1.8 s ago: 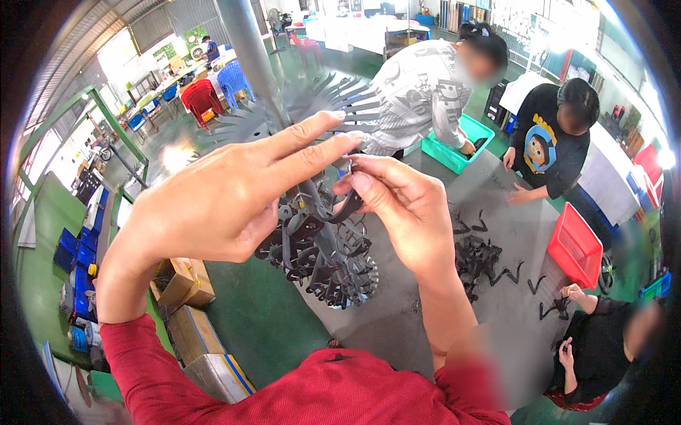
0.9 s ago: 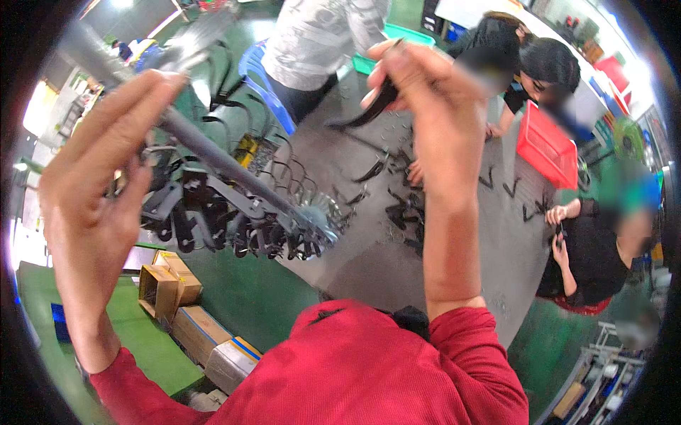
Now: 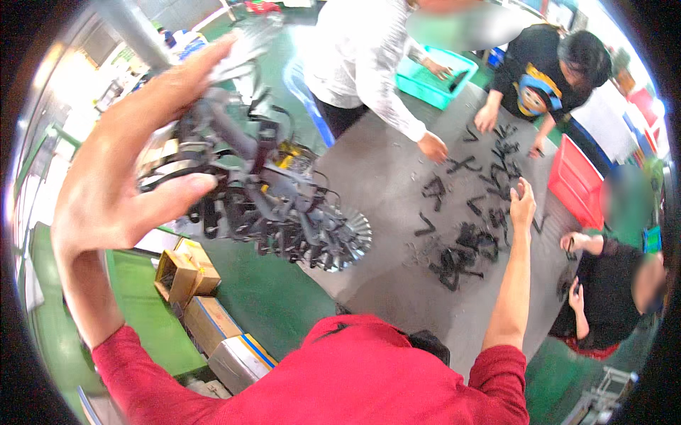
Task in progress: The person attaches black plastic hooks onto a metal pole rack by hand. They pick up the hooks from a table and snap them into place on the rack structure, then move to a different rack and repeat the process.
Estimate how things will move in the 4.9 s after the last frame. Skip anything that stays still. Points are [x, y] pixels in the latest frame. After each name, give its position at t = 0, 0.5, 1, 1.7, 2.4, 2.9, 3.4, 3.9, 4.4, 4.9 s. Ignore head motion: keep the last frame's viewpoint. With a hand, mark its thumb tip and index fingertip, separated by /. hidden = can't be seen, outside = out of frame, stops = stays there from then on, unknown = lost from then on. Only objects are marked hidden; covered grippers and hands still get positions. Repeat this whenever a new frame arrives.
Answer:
metal pole rack with spoked discs: [247, 149] [204, 174] [214, 183] [230, 189] [223, 173] [194, 166] [199, 196] [201, 207] [244, 180] [222, 147]
chain of black hooks: hidden [272, 171] [279, 175] [350, 175] [484, 171] hidden hidden hidden hidden hidden
chain of black hooks: hidden hidden hidden hidden hidden [245, 169] [251, 192] [245, 196] [439, 135] [476, 190]
left hand: [200, 200]/[205, 51] [181, 176]/[228, 72] [185, 178]/[240, 116] [191, 169]/[262, 104] [199, 133]/[243, 61] [178, 215]/[218, 67] [162, 198]/[211, 124] [180, 196]/[219, 140] [170, 140]/[205, 83] [195, 161]/[219, 58]
right hand: [510, 187]/[518, 175] [274, 127]/[257, 110] [275, 120]/[260, 124] [364, 108]/[341, 114] [498, 138]/[493, 137] [437, 125]/[437, 106] [262, 145]/[241, 142] [267, 132]/[248, 144] [491, 100]/[474, 95] [486, 165]/[493, 157]

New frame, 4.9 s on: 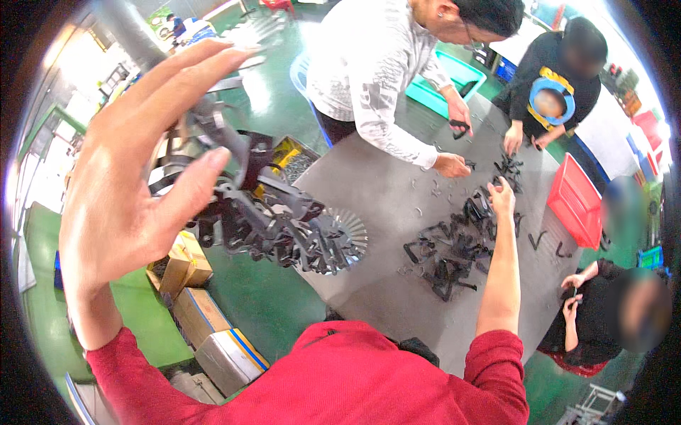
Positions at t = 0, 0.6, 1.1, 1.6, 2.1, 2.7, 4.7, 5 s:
metal pole rack with spoked discs: [234, 149] [228, 177] [215, 181] [266, 173] [260, 164] [207, 181] hidden hidden
chain of black hooks: hidden [292, 182] [279, 180] [457, 152] [477, 212] hidden hidden hidden
chain of black hooks: hidden hidden hidden hidden hidden [281, 182] [450, 213] hidden
left hand: [206, 160]/[239, 54] [184, 177]/[258, 93] [184, 177]/[246, 113] [177, 129]/[217, 74] [195, 136]/[225, 56] [165, 187]/[222, 86] unknown
right hand: [493, 183]/[501, 176] [306, 125]/[273, 130] [293, 117]/[266, 132] [517, 118]/[498, 112] [488, 193]/[491, 190] [281, 143]/[256, 138] [470, 164]/[477, 159] [447, 143]/[442, 130]

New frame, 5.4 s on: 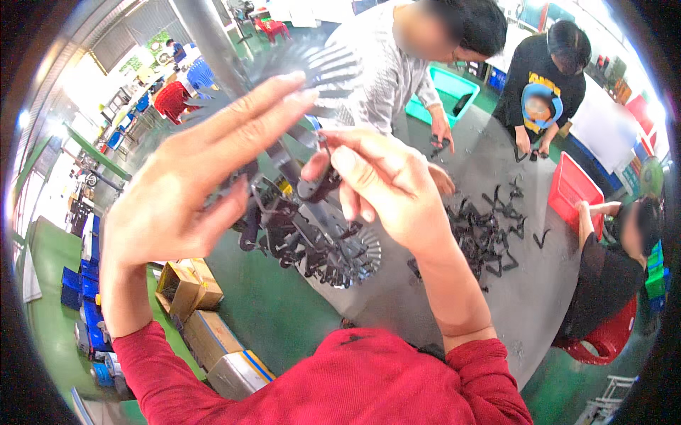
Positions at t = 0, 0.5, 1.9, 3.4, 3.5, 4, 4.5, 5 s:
metal pole rack with spoked discs: [285, 170] [284, 193] [324, 160] [278, 180] [277, 175] [287, 170] [293, 171] [307, 171]
chain of black hooks: [321, 186] [329, 188] [469, 170] hidden hidden hidden hidden hidden
chain of black hooks: hidden hidden hidden [319, 188] [317, 185] [331, 183] [340, 180] [354, 179]
left hand: [215, 187]/[304, 103] [240, 176]/[306, 132] [258, 112]/[296, 68] [256, 156]/[309, 120] [254, 156]/[306, 116] [261, 154]/[323, 112] [265, 159]/[331, 109] [282, 154]/[338, 109]
right hand: [338, 154]/[314, 144] [335, 136]/[311, 152] [488, 140]/[479, 140] [327, 170]/[323, 152] [328, 168]/[322, 152] [337, 164]/[321, 154] [350, 164]/[334, 152] [373, 163]/[361, 138]

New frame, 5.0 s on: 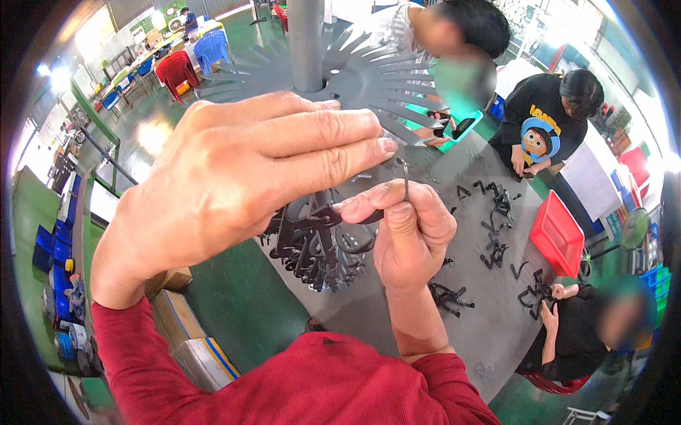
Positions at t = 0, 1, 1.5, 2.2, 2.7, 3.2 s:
metal pole rack with spoked discs: [321, 202] [327, 213] [358, 193] [360, 182] [350, 162] [328, 165]
chain of black hooks: [368, 218] [367, 244] [423, 213] [499, 229] hidden hidden
chain of black hooks: hidden hidden hidden hidden [384, 178] [368, 195]
left hand: [295, 176]/[371, 140] [316, 180]/[377, 149] [289, 147]/[338, 110] [305, 104]/[363, 67] [282, 190]/[393, 76] [276, 143]/[399, 103]
right hand: [390, 203]/[386, 176] [411, 208]/[397, 189] [442, 189]/[423, 185] [513, 197]/[508, 194] [476, 213]/[484, 198] [367, 184]/[370, 148]

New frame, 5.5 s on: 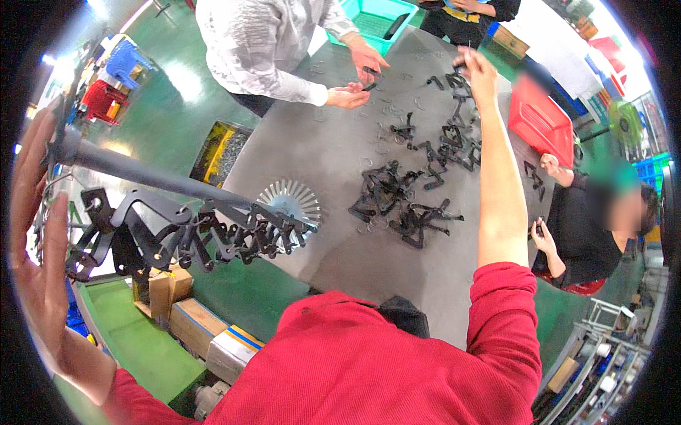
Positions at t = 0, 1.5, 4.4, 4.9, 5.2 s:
metal pole rack with spoked discs: [165, 178] [84, 256] hidden hidden hidden
pile of black hooks: [404, 207] [404, 207] [404, 207] [424, 198] [450, 169]
left hand: [61, 191]/[58, 110] [68, 235]/[56, 191] unknown
right hand: [464, 54]/[458, 51] [100, 166]/[101, 173] [404, 179]/[394, 167] [425, 224]/[408, 221] [453, 190]/[443, 185]

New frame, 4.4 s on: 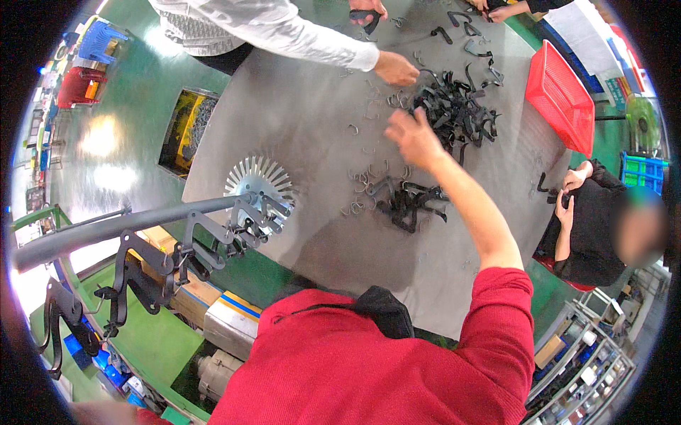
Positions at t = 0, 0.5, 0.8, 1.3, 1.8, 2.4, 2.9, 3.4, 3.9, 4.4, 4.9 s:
pile of black hooks: [406, 202] [425, 179] [459, 145] [414, 395] stops
chain of black hooks: hidden hidden hidden hidden hidden hidden [153, 287] [449, 138] hidden hidden hidden
chain of black hooks: hidden hidden hidden hidden hidden hidden hidden [95, 387] [95, 387] [79, 382] [96, 414]
right hand: [403, 149]/[391, 134] [424, 201]/[404, 196] [459, 165]/[448, 157] [384, 157]/[373, 135] unknown

